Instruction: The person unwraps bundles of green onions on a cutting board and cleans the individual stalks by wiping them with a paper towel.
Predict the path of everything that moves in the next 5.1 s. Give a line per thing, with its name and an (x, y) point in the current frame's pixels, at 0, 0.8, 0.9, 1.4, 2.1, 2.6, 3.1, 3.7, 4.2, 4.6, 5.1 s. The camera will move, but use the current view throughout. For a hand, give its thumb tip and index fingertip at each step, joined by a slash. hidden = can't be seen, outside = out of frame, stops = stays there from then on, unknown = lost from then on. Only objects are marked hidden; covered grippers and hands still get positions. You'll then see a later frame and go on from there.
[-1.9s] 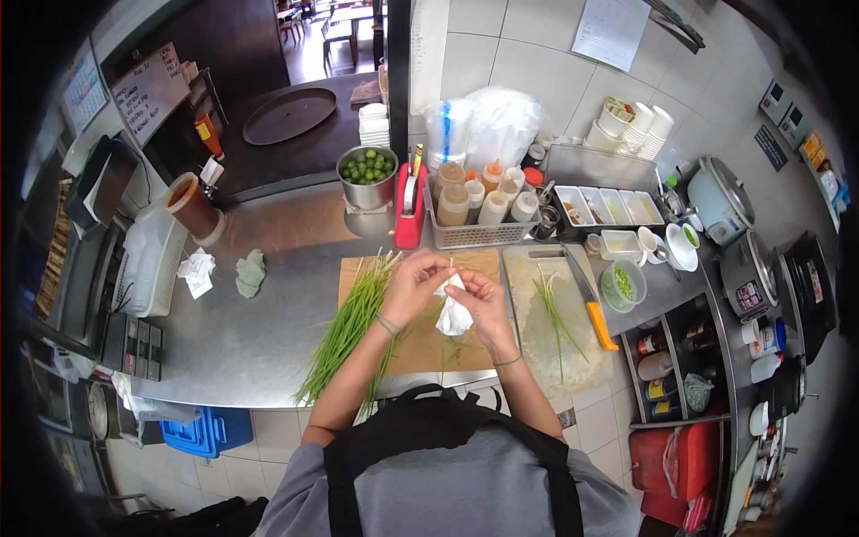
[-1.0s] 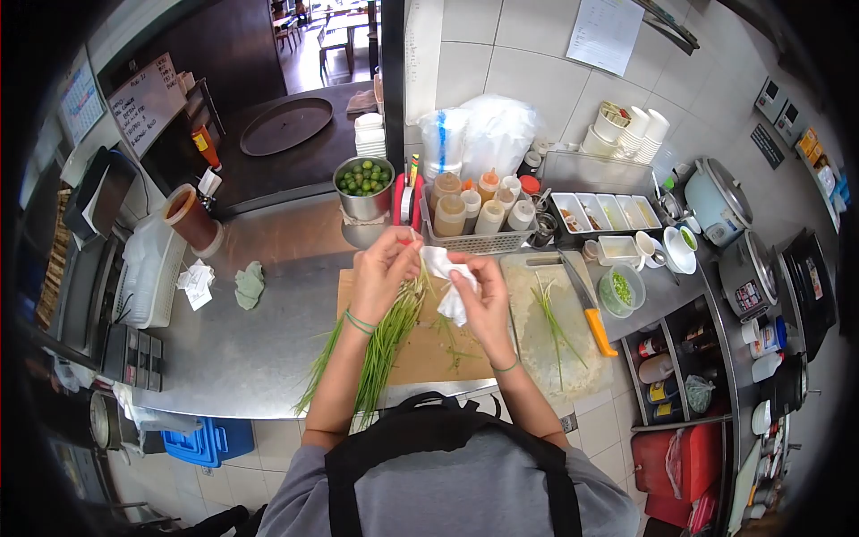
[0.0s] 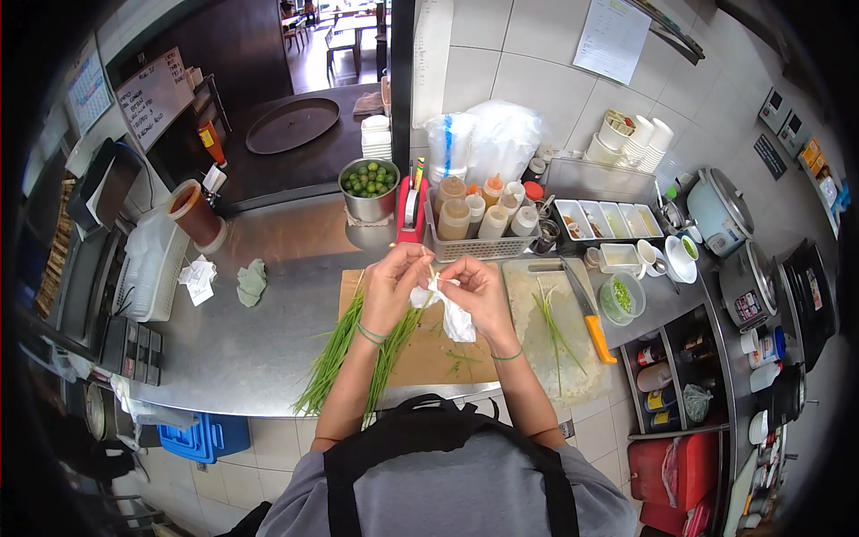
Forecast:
white paper towel: (454, 313) (473, 337) (480, 306) (439, 314) (456, 348) (486, 344) (451, 347) (461, 365) (451, 365) (483, 353) (471, 359)
green onion stalk: (434, 282) (355, 239) (388, 255) (435, 270) (397, 269) (366, 262) (390, 262) (401, 270) (397, 272) (382, 269) (450, 301)
left hand: (425, 259)/(427, 256) (340, 206)/(344, 204) (381, 220)/(384, 217) (419, 229)/(422, 226) (356, 214)/(370, 226) (325, 204)/(338, 217) (362, 217)/(376, 229) (371, 218)/(384, 230) (366, 219)/(379, 231) (360, 230)/(373, 242) (446, 300)/(447, 313)
right hand: (440, 285)/(445, 281) (477, 326)/(480, 323) (484, 300)/(489, 297) (437, 289)/(446, 285) (451, 324)/(459, 322) (484, 314)/(474, 305) (440, 309)/(436, 312) (438, 333)/(434, 324) (438, 323)/(433, 326) (478, 311)/(471, 323) (462, 309)/(454, 312)

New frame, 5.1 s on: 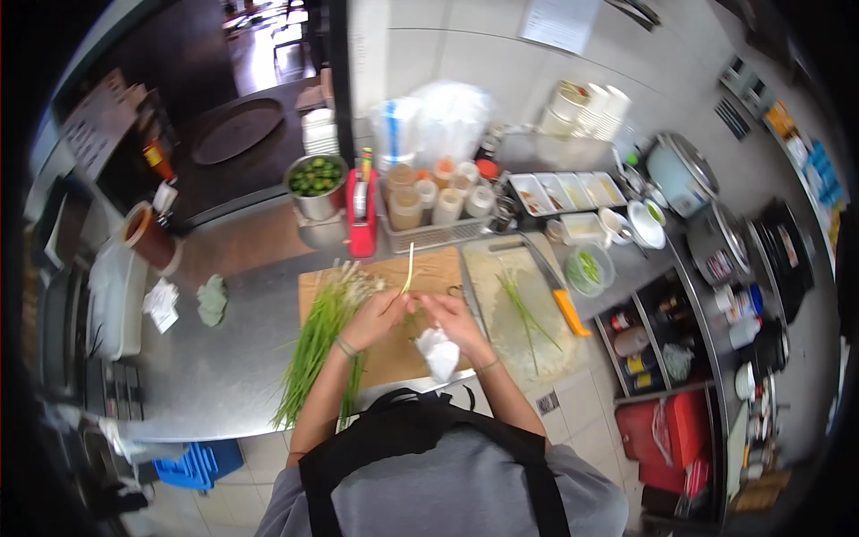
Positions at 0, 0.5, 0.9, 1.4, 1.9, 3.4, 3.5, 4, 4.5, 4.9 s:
white paper towel: (438, 353) (550, 311) (470, 324) (439, 316) (450, 316) (439, 312) (436, 320) (427, 331) stops
green onion stalk: (407, 298) (532, 300) (527, 301) hidden hidden hidden hidden hidden hidden hidden
green onion stalk: hidden hidden hidden hidden (341, 323) (369, 338) (370, 337) (391, 341) (387, 339) (400, 344)
left hand: (403, 295)/(407, 308) (438, 373)/(434, 379) (442, 348)/(439, 343) (361, 326)/(356, 318) (345, 322)/(341, 319) (368, 345)/(366, 341) (368, 344)/(366, 340) (384, 350)/(381, 346) (385, 348)/(385, 343) (394, 350)/(399, 350)
right hand: (422, 303)/(415, 306) (529, 276)/(530, 282) (461, 287)/(464, 285) (449, 319)/(452, 317) (460, 314)/(454, 303) (439, 314)/(437, 310) (433, 321)/(431, 316) (426, 314)/(425, 313) (420, 316)/(421, 313) (417, 318)/(416, 315)

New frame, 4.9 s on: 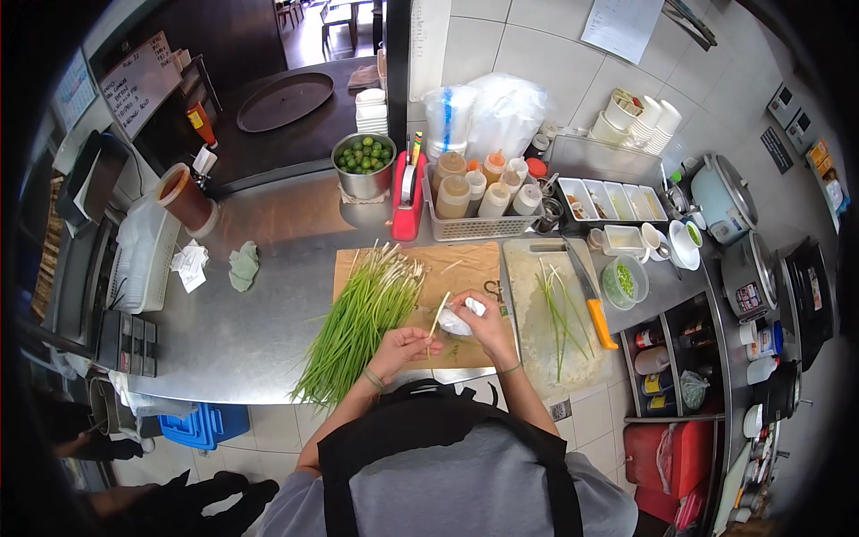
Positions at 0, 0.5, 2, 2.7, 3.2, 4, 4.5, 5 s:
white paper towel: (459, 318) (470, 325) (447, 296) (506, 265) (453, 295) (449, 299) (458, 288) (452, 317)
green onion stalk: (432, 333) (419, 322) (450, 301) (446, 315) (449, 318) (446, 320) (434, 302) (393, 278)
left hand: (426, 338)/(431, 338) (418, 327)/(421, 327) (447, 311)/(444, 308) (445, 320)/(445, 319) (445, 317)/(451, 319) (445, 315)/(448, 318) (430, 304)/(433, 302) (391, 280)/(394, 278)
right hand: (454, 309)/(453, 306) (462, 321)/(461, 317) (462, 307)/(462, 291) (513, 273)/(508, 268) (465, 301)/(458, 297) (458, 306)/(453, 302) (464, 296)/(462, 293) (453, 323)/(451, 322)

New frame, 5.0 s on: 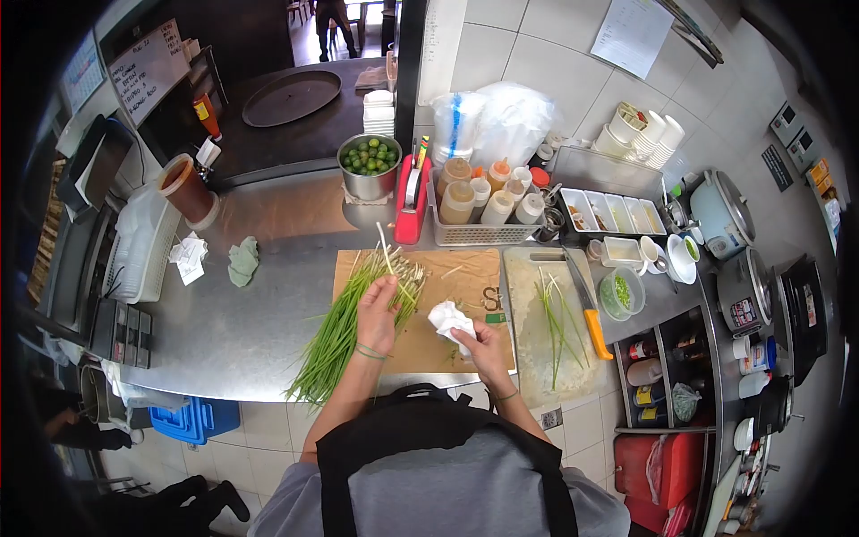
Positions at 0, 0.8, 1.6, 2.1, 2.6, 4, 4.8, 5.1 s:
white paper towel: (452, 322) (449, 295) (455, 311) (466, 308) (478, 311) (457, 332) (474, 299) (472, 304)
green onion stalk: (397, 281) (449, 303) (557, 318) (553, 318) hidden hidden hidden hidden
green onion stalk: hidden hidden hidden hidden (368, 291) (433, 322) (410, 336) (394, 341)
left hand: (394, 283)/(397, 281) (438, 308)/(435, 303) (542, 311)/(543, 297) (463, 310)/(463, 295) (384, 301)/(383, 299) (431, 322)/(429, 314) (396, 346)/(400, 342) (386, 347)/(390, 341)
right hand: (453, 328)/(451, 327) (448, 306)/(446, 301) (467, 324)/(473, 311) (474, 310)/(476, 304) (486, 300)/(496, 306) (458, 306)/(455, 308) (475, 276)/(473, 280) (469, 281)/(472, 277)

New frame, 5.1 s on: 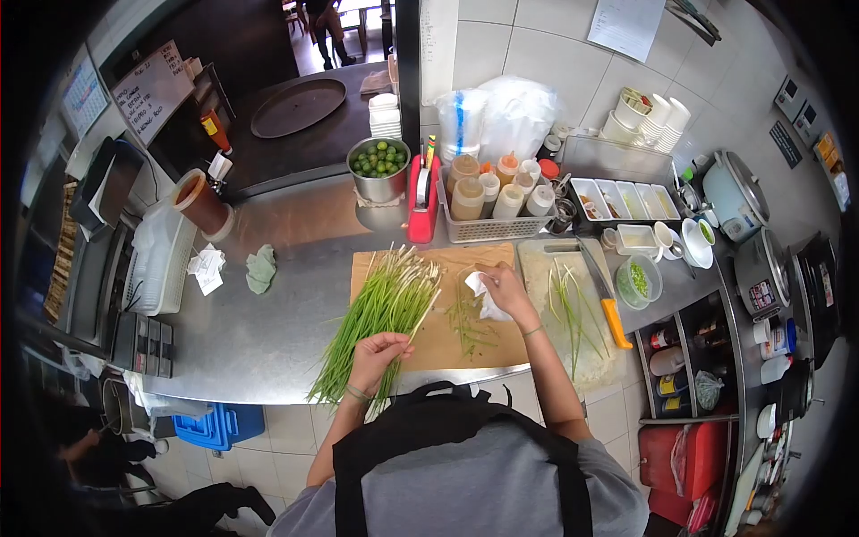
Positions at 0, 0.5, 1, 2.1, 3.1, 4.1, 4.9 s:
white paper towel: (487, 298) (474, 304) (490, 303) (478, 317) (549, 344) (514, 290) (475, 299)
green onion stalk: (411, 338) (463, 307) (467, 319) (462, 304) (464, 252) (567, 309) hidden
left hand: (403, 344)/(406, 339) (455, 317)/(460, 310) (456, 330)/(463, 324) (458, 269)/(460, 269) (406, 216)/(410, 218) (420, 312)/(417, 307) (378, 300)/(376, 300)
right hand: (483, 276)/(485, 272) (488, 284)/(483, 287) (496, 283)/(491, 283) (459, 295)/(453, 298) (563, 331)/(559, 334) (489, 306)/(490, 301) (484, 298)/(483, 285)

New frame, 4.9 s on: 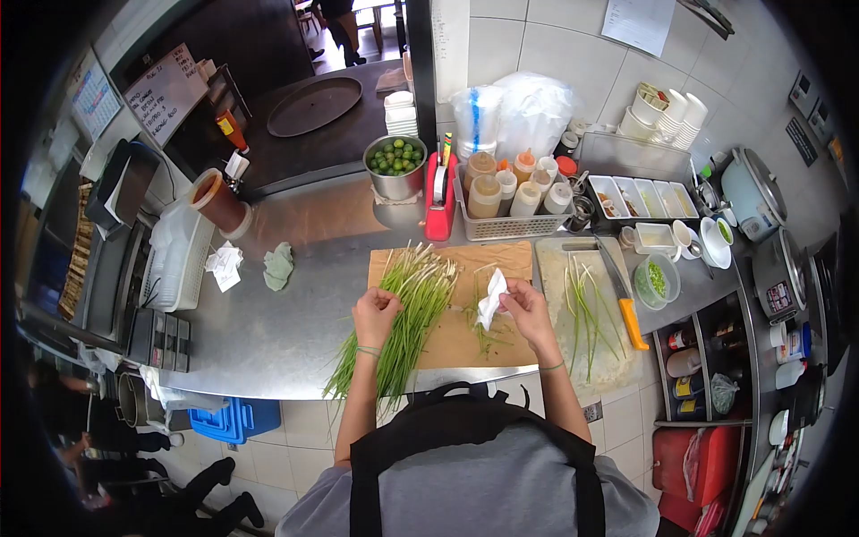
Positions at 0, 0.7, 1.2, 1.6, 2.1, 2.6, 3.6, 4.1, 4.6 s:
white paper towel: (491, 298) (490, 324) (487, 310) (479, 325) (495, 314) (505, 296) (528, 281) (493, 307) (495, 305)
green onion stalk: (391, 299) (426, 313) (463, 326) (461, 323) (456, 322) (456, 315) (449, 318) (463, 297) (478, 319)
left hand: (394, 298)/(392, 298) (431, 313)/(433, 300) (460, 328)/(461, 319) (464, 325)/(464, 323) (455, 327)/(453, 325) (456, 319)/(453, 317) (442, 320)/(440, 321) (460, 298)/(458, 297) (482, 316)/(483, 311)
right hand: (499, 297)/(499, 284) (498, 307)/(493, 300) (491, 298)/(485, 295) (479, 307)/(473, 312) (493, 298)/(496, 299) (475, 315)/(468, 301) (481, 299)/(484, 286) (499, 297)/(499, 290) (506, 299)/(507, 292)

